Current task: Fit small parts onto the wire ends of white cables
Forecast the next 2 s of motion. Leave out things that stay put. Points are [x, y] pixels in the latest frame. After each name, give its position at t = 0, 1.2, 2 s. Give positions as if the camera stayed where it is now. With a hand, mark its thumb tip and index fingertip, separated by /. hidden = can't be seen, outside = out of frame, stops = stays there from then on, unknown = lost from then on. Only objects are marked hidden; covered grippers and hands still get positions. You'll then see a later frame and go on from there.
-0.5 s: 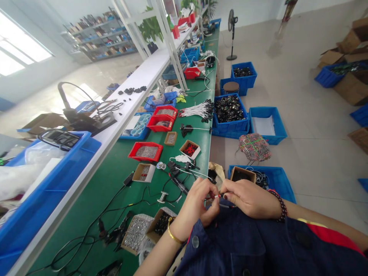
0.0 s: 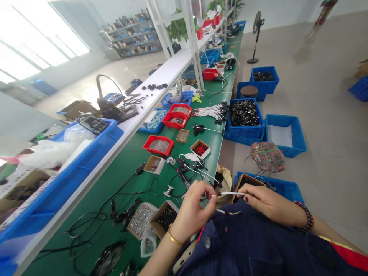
white cable with wire ends: [220, 211] outside outside
white cable with wire ends: [239, 194] [228, 186] [192, 227]
left hand: [213, 196]/[213, 200] outside outside
right hand: [244, 199]/[239, 203] [223, 190]/[226, 192] [194, 226]/[199, 227]

